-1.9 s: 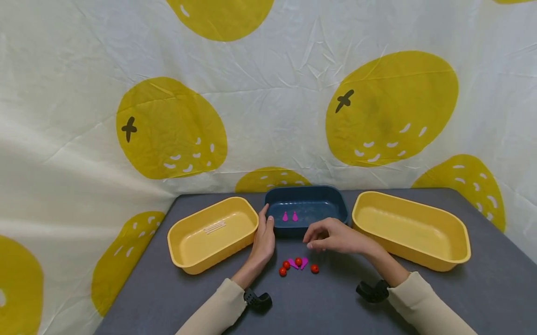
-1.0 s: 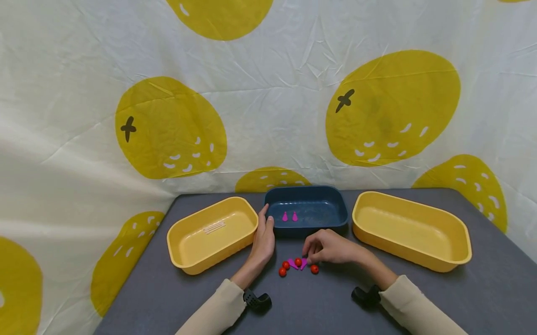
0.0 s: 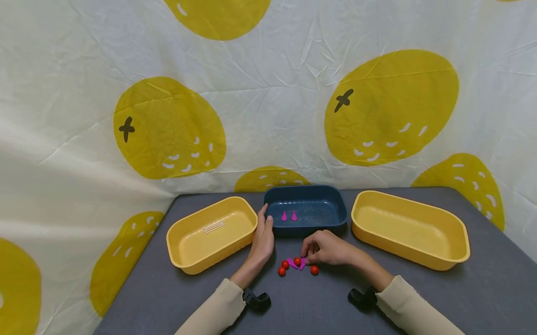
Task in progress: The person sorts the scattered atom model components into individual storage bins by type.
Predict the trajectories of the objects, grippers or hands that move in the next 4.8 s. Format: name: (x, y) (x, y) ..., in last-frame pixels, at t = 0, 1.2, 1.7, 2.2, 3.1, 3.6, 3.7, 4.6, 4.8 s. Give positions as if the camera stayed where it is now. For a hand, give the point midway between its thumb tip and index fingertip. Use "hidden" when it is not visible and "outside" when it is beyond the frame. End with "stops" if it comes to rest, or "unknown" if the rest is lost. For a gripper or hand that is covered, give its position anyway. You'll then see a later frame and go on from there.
magenta teardrop model piece: (303, 263) (306, 264) (308, 263) (309, 254) (313, 251) (312, 244) (313, 242) (308, 227) (307, 223)
right hand: (311, 261) (313, 263) (316, 263) (314, 256) (312, 247) (313, 239) (312, 237) (309, 223) (308, 218)

